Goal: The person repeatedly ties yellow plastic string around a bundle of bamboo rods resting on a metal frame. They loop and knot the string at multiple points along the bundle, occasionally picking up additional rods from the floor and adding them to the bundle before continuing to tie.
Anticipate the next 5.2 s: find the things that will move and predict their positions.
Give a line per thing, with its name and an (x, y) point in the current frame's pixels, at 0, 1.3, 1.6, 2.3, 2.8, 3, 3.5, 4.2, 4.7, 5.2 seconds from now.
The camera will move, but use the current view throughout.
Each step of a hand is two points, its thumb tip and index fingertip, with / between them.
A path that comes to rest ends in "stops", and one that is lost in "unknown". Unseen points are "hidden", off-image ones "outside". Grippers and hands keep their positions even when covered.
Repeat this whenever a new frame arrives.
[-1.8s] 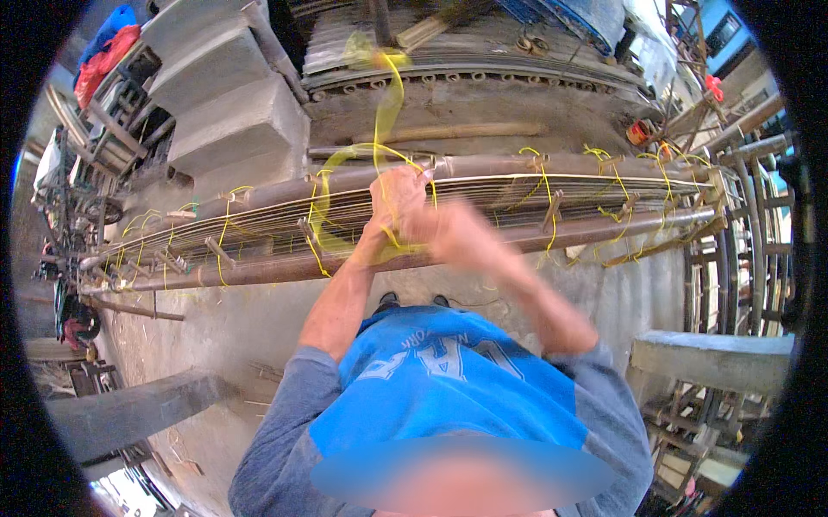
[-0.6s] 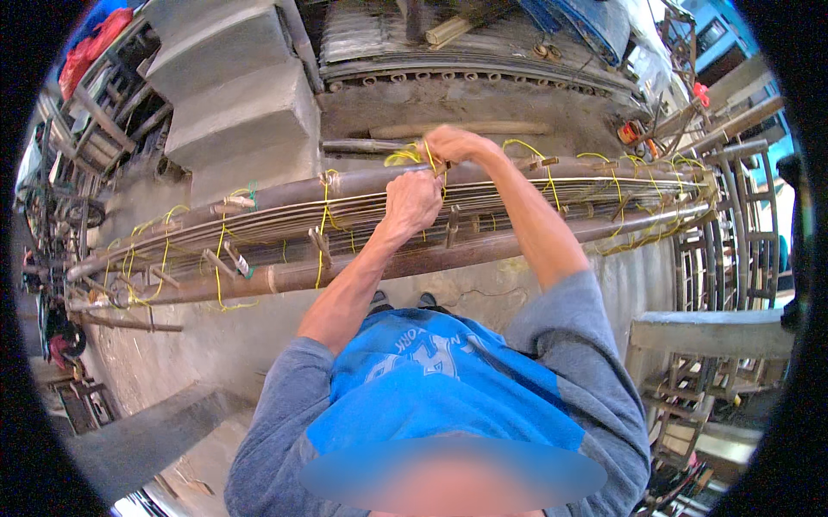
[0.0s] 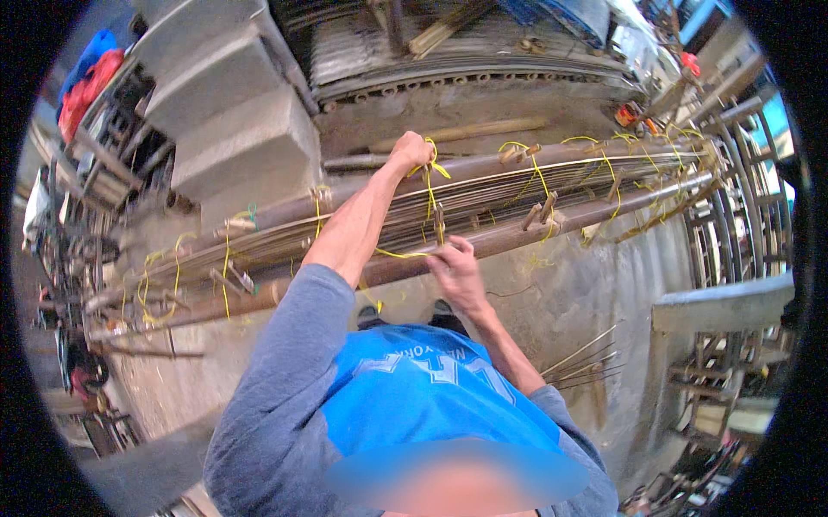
yellow plastic string: (431, 194) (465, 260) (449, 270) (459, 323) (468, 335) (446, 241) (446, 241) (446, 241) hidden hidden
yellow plastic string: (538, 174) (538, 174) (538, 174) (538, 174) (538, 174) (538, 174) (521, 217) (481, 247) hidden hidden
left hand: (427, 146)/(424, 149) (462, 281)/(462, 283) (427, 320)/(431, 318) (449, 357)/(455, 352) (462, 377)/(460, 376) (363, 371)/(363, 368) (502, 246)/(499, 239) (409, 346)/(408, 346) (373, 383)/(371, 373) (237, 388)/(240, 384)
right hand: (441, 253)/(442, 255) (528, 313)/(537, 303) (439, 311)/(443, 301) (469, 349)/(469, 347) (602, 299)/(607, 291) (595, 306)/(598, 300) (513, 251)/(509, 249) (578, 366)/(571, 372) (383, 364)/(393, 366) (231, 384)/(235, 386)

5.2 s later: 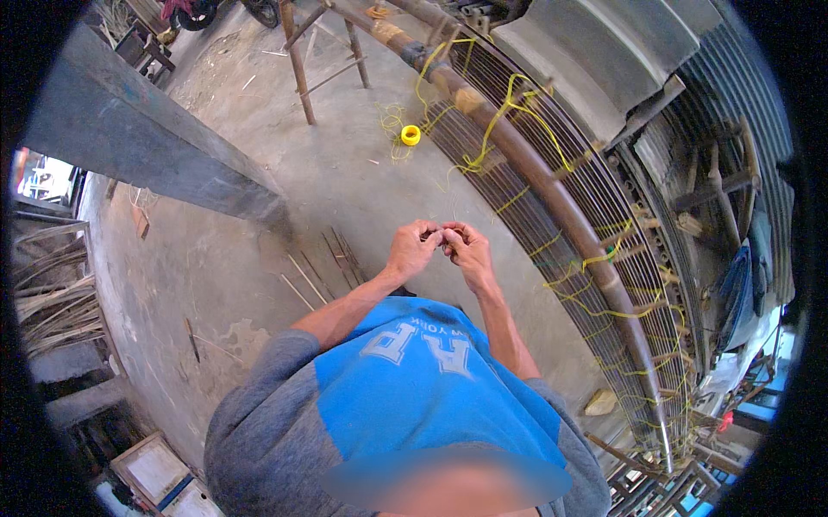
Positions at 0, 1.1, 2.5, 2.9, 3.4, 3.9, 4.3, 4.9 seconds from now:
yellow plastic string: hidden (454, 39) (454, 39) (454, 39) (458, 12) outside (504, 2) outside
left hand: (441, 234)/(440, 232) (331, 47)/(341, 48) outside outside (471, 51)/(485, 54) (473, 49)/(484, 47) (485, 58)/(484, 59) (480, 56)/(476, 60)
right hand: (449, 228)/(443, 231) (345, 41)/(342, 41) (422, 21)/(424, 27) (426, 43)/(441, 45) outside/(489, 12) outside outside (436, 31)/(437, 32)

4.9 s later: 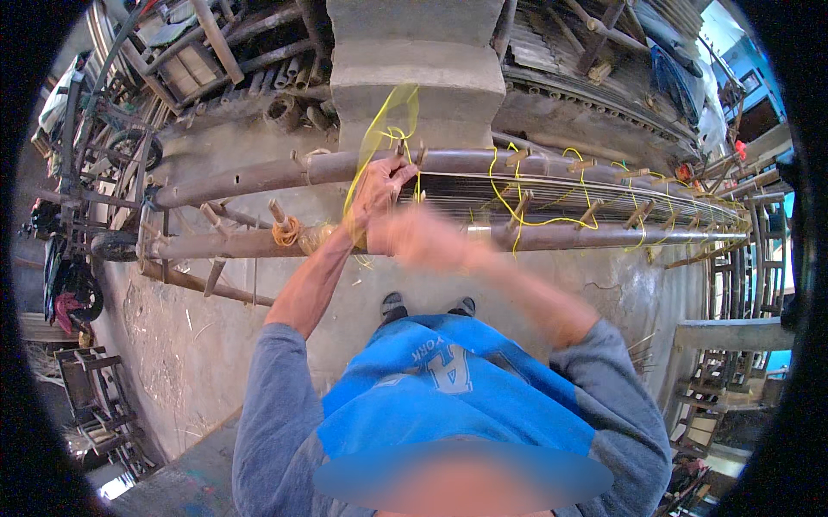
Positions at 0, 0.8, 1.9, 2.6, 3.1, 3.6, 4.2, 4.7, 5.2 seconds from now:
yellow plastic string: (386, 136) (479, 248) (426, 183) stops
yellow plastic string: (511, 200) (511, 200) (515, 196) (486, 239) (498, 184) (522, 185) stops
yellow plastic string: (583, 194) (583, 194) (583, 194) (583, 194) (583, 194) (581, 101) (561, 174) (583, 193) (583, 193)
yellow plastic string: (637, 207) (637, 207) (637, 207) (637, 207) (637, 207) (637, 207) (637, 207) (628, 191) (603, 161)
left hand: (414, 172)/(407, 173) (431, 106)/(421, 91) (494, 177)/(490, 170) (499, 165)/(489, 172) (509, 127)/(507, 121) (554, 172)/(540, 180) (553, 59)/(546, 59) (597, 187)/(590, 185) (592, 177)/(578, 183)
right hand: (392, 221)/(392, 219) (595, 279)/(593, 269) (512, 226)/(514, 228) (485, 256)/(477, 256) (580, 230)/(587, 229) (597, 123)/(581, 127) (634, 245)/(635, 241) (621, 147)/(615, 145) (620, 250)/(620, 248)

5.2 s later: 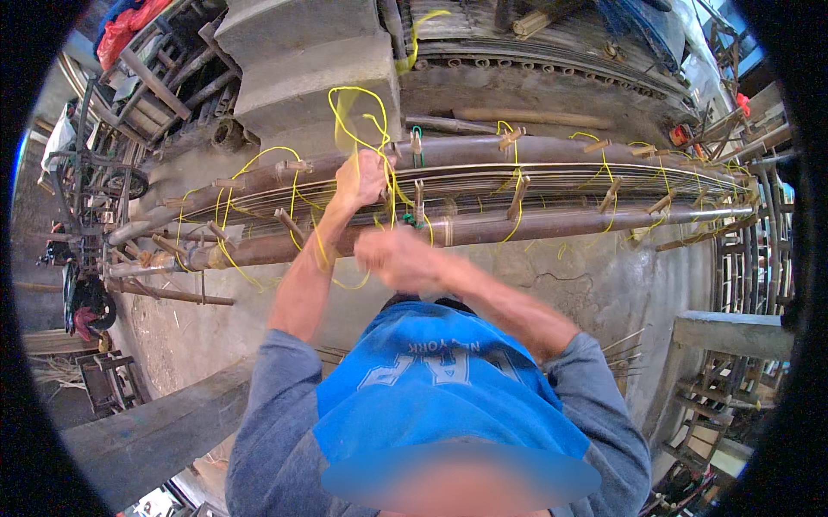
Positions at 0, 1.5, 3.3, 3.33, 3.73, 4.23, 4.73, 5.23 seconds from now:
yellow plastic string: (369, 142) (402, 189) stops
yellow plastic string: (609, 181) (609, 181) (609, 181) (609, 181) (570, 238) (560, 234) hidden hidden
long thin bamboo strip: hidden hidden hidden hidden hidden hidden (480, 360) (521, 387)
left hand: (388, 163)/(377, 173) (489, 174)/(489, 168) (545, 58)/(545, 54) (568, 92)/(566, 88) (540, 285)/(541, 270) (463, 370)/(461, 360) (496, 323)/(500, 320) (492, 318)/(493, 313)
right hand: (369, 263)/(367, 261) (558, 212)/(545, 240) (608, 271)/(620, 268) (603, 252)/(617, 249) (520, 304)/(512, 305) (446, 430)/(438, 429) (476, 356)/(475, 359) (505, 388)/(503, 390)

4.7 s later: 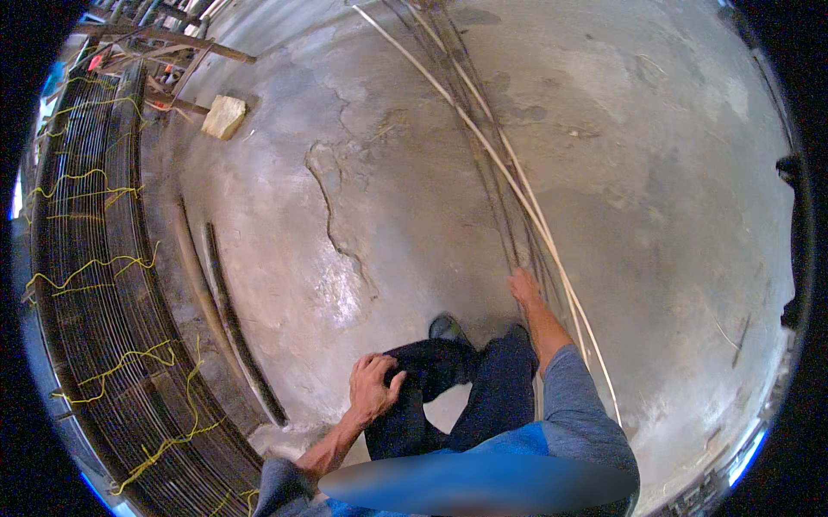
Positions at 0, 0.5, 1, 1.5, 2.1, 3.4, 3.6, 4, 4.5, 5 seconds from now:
long thin bamboo strip: (517, 265) (539, 202) hidden outside hidden hidden hidden hidden hidden hidden
left hand: (403, 375)/(396, 366) (397, 381)/(391, 375) (337, 488)/(274, 462) unknown
right hand: (511, 278)/(518, 274) (547, 244)/(553, 240) unknown

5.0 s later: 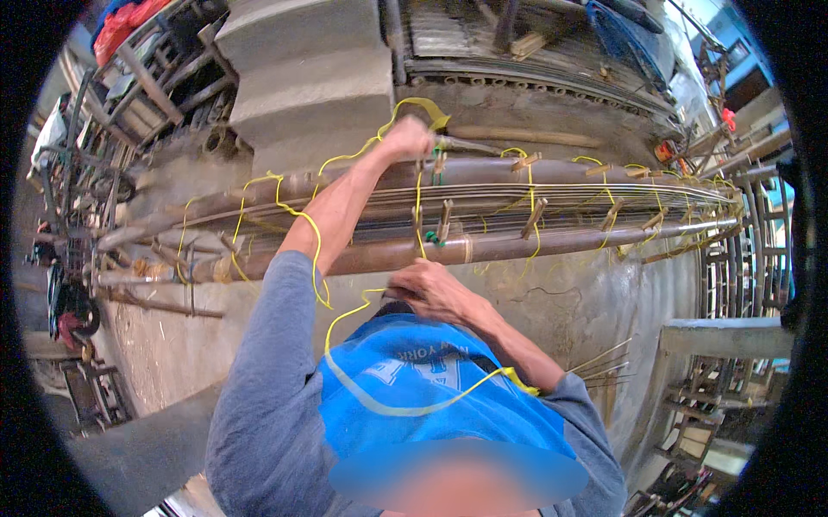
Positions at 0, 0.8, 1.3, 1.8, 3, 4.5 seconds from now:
yellow plastic string: (532, 200) (499, 224) (538, 156) (554, 196) (554, 196) hidden
yellow plastic string: (608, 204) (608, 204) (608, 204) (573, 152) (593, 197) hidden
yellow plastic string: (657, 207) (657, 207) (657, 207) (657, 207) (631, 160) (633, 193)
left hand: (435, 138)/(422, 141) (517, 171)/(503, 179) (531, 80)/(524, 75) (577, 174)/(562, 182) (633, 172)/(620, 177) (668, 82)/(660, 77)
right hand: (412, 286)/(414, 283) (513, 261)/(511, 263) (601, 230)/(605, 234) (586, 145)/(583, 155) (635, 235)/(633, 235) (695, 228)/(694, 228)

